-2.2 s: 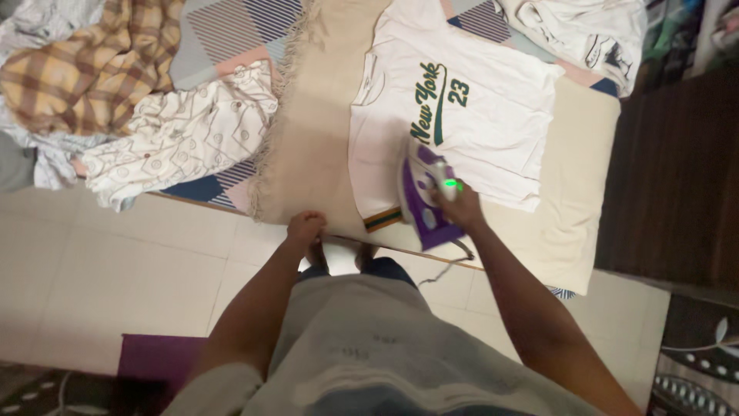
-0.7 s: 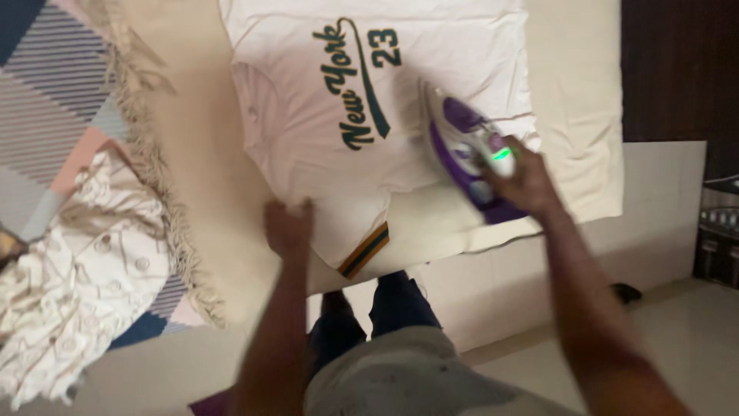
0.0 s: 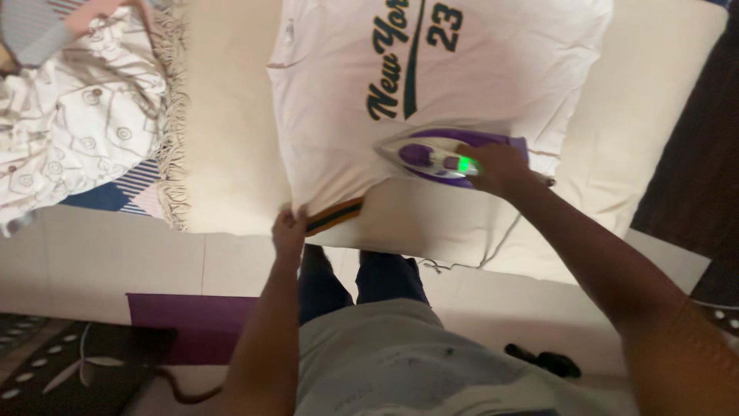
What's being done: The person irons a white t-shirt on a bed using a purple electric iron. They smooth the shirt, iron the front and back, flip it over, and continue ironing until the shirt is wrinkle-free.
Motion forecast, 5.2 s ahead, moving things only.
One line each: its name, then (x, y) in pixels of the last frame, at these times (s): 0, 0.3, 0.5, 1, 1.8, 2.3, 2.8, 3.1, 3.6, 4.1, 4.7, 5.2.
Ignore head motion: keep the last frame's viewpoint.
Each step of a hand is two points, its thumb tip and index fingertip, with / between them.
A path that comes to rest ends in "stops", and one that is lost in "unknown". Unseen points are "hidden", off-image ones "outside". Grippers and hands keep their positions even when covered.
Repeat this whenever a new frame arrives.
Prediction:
purple and white electric iron: (448, 157) (410, 156) (392, 165) (221, 217) (254, 253) (208, 267) (308, 183) (344, 111) (317, 33) (445, 152) (415, 124) (443, 113)
white New York 23 t-shirt: (427, 58) (426, 58) (409, 63) (403, 69) (392, 65) (389, 73) (372, 47) (425, 29) stops
left hand: (306, 209)/(295, 211) (320, 219)/(302, 209) (311, 220)/(306, 219) (339, 232)/(333, 233) (301, 239)/(299, 240) (296, 235)/(289, 231) (274, 213)/(258, 203) (298, 128)/(295, 92) (286, 114)/(295, 76) (283, 117)/(290, 82) (288, 120)/(294, 91) (293, 116)/(297, 91)
right hand: (467, 179)/(456, 153) (436, 174)/(424, 146) (423, 175)/(415, 145) (312, 200)/(299, 173) (337, 221)/(315, 199) (314, 228)/(304, 213) (360, 176)/(373, 159) (376, 131)/(388, 128) (367, 113)/(377, 121) (479, 182)/(479, 194) (429, 181)/(431, 190) (447, 160)/(443, 168)

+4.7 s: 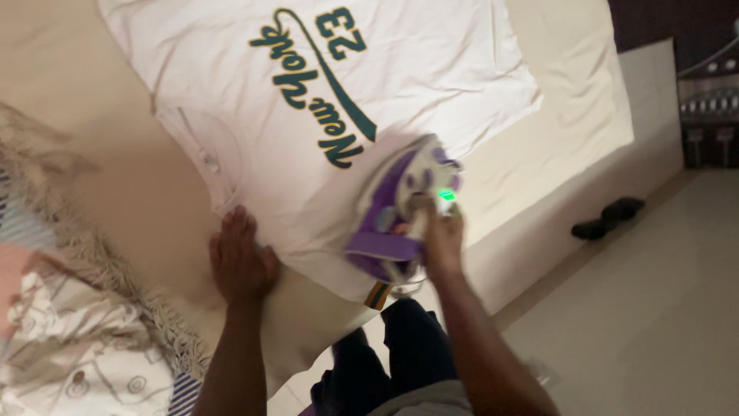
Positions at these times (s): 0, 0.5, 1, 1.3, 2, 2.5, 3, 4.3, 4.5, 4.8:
purple and white electric iron: (404, 208) (412, 161) (623, 97) (626, 79) (652, 28) stops
white New York 23 t-shirt: (323, 81) (323, 81) (323, 81) (323, 81) (315, 54) (307, 51) (340, 125) (244, 177) (262, 166) (533, 103)
left hand: (267, 246)/(250, 218) (269, 241)/(254, 218) (256, 254)/(240, 233) (298, 244)/(277, 232) (332, 239)/(326, 221) (322, 252)/(315, 237) (300, 288)/(283, 290) (259, 301)/(247, 286) (306, 223)/(300, 184) (381, 276)/(291, 104)
right hand: (430, 195)/(436, 197) (427, 159)/(428, 165) (622, 114)/(645, 119) (585, 119)/(609, 115) (541, 130)/(555, 126) (519, 114)/(522, 114) (511, 134)/(509, 141) (422, 195)/(447, 106) (345, 184)/(337, 125) unknown

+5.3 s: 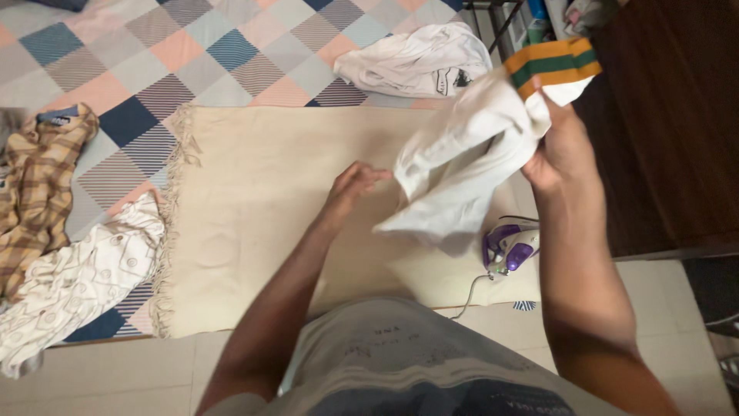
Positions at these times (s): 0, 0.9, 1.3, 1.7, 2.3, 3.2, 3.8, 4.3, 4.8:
white New York 23 t-shirt: (473, 156) (385, 199) (399, 193) (400, 196) (366, 202) (368, 144) (396, 196) (403, 166) (389, 140)
left hand: (378, 175)/(385, 172) (387, 173)/(385, 136) (351, 194)/(347, 168) (345, 190)/(343, 180) (272, 170)/(268, 156) (186, 101)/(187, 105) (226, 169)/(220, 170) (301, 89)/(288, 77) (343, 213)/(336, 191)
right hand: (523, 83)/(504, 71) (429, 175)/(428, 168) (447, 149)/(448, 143) (472, 137)/(467, 139) (449, 152)/(459, 156) (517, 76)/(511, 75) (547, 123)/(537, 132) (496, 72)/(515, 58) (431, 200)/(433, 173)

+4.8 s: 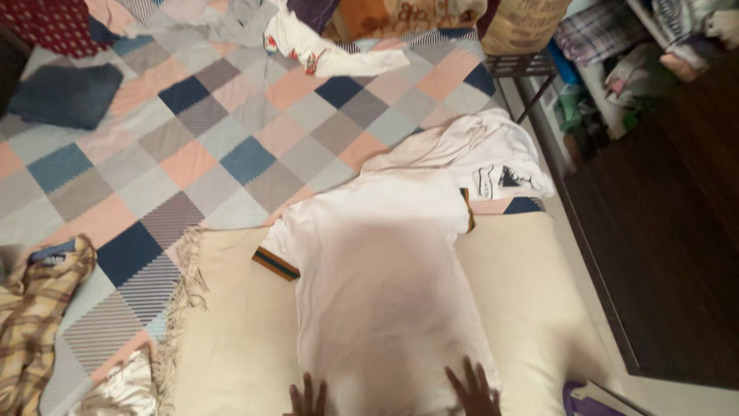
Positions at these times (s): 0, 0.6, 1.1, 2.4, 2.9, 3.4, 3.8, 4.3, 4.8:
white New York 23 t-shirt: (387, 295) (371, 293) (362, 301) (370, 299) (360, 286) (365, 296) (379, 315) stops
left hand: (331, 393)/(323, 359) outside/(305, 406) outside (281, 258)/(277, 256) (291, 243)/(279, 227) (293, 230)/(287, 222) (319, 256)/(303, 238) (311, 353)/(287, 340) (309, 399)/(296, 390)
right hand: (444, 378)/(444, 343) (475, 396)/(460, 383) (471, 410)/(447, 392) (447, 238)/(455, 234) (411, 234)/(417, 216) (397, 219)/(406, 213) (387, 256)/(393, 237) (438, 358)/(451, 339) (456, 380)/(456, 359)

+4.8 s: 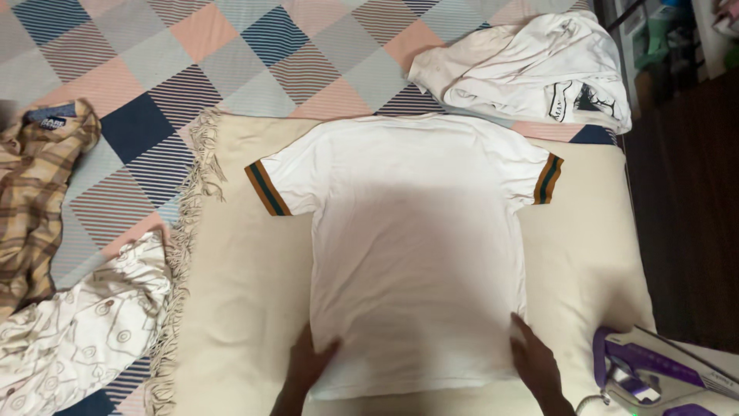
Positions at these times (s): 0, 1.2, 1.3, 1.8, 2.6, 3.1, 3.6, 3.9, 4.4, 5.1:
purple and white electric iron: (661, 376) (661, 376) (661, 376) (652, 369) (635, 352) (563, 343) (491, 335) (484, 393) (513, 305) (490, 316)
white New York 23 t-shirt: (416, 252) (448, 352) outside stops
left hand: (332, 335)/(317, 322) (341, 401)/(341, 398) (338, 403)/(339, 400) outside outside outside outside (369, 408)/(367, 372) (361, 394)/(361, 358) (364, 403)/(360, 367)
right hand: (513, 336)/(514, 313) (538, 413)/(546, 390) outside outside outside/(674, 398) (595, 400)/(589, 380) (503, 369)/(519, 351) outside/(519, 406) (536, 328)/(567, 319) (508, 336)/(532, 320)

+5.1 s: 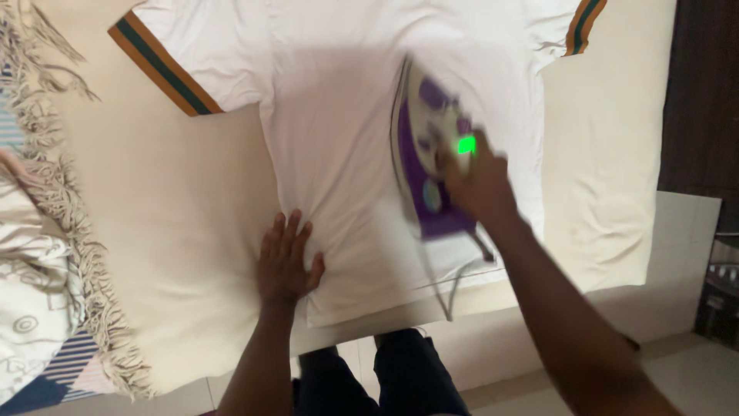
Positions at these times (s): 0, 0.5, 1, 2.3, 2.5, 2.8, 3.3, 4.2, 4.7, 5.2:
purple and white electric iron: (433, 150) (399, 163) (365, 155) (364, 158) (356, 143) (346, 146) (310, 141) (361, 184) (362, 190) (346, 238)
white New York 23 t-shirt: (387, 121) (408, 109) (410, 90) (418, 77) (425, 79) (415, 81) (401, 93) (430, 99) (431, 102) (409, 117)
left hand: (317, 251)/(306, 222) (279, 86)/(252, 94) (238, 40)/(232, 57) (242, 63)/(237, 70) (242, 70)/(248, 76) (237, 84)/(237, 86) (259, 171)/(256, 169) (326, 256)/(318, 255) (338, 291)/(329, 287) (315, 305)/(309, 298)
right hand: (440, 154)/(466, 134) (405, 172)/(423, 161) (361, 157)/(380, 139) (349, 163)/(367, 146) (343, 152)/(361, 135) (327, 156)/(344, 135) (293, 152)/(306, 124) (353, 203)/(365, 185) (356, 212)/(362, 191) (335, 254)/(346, 239)

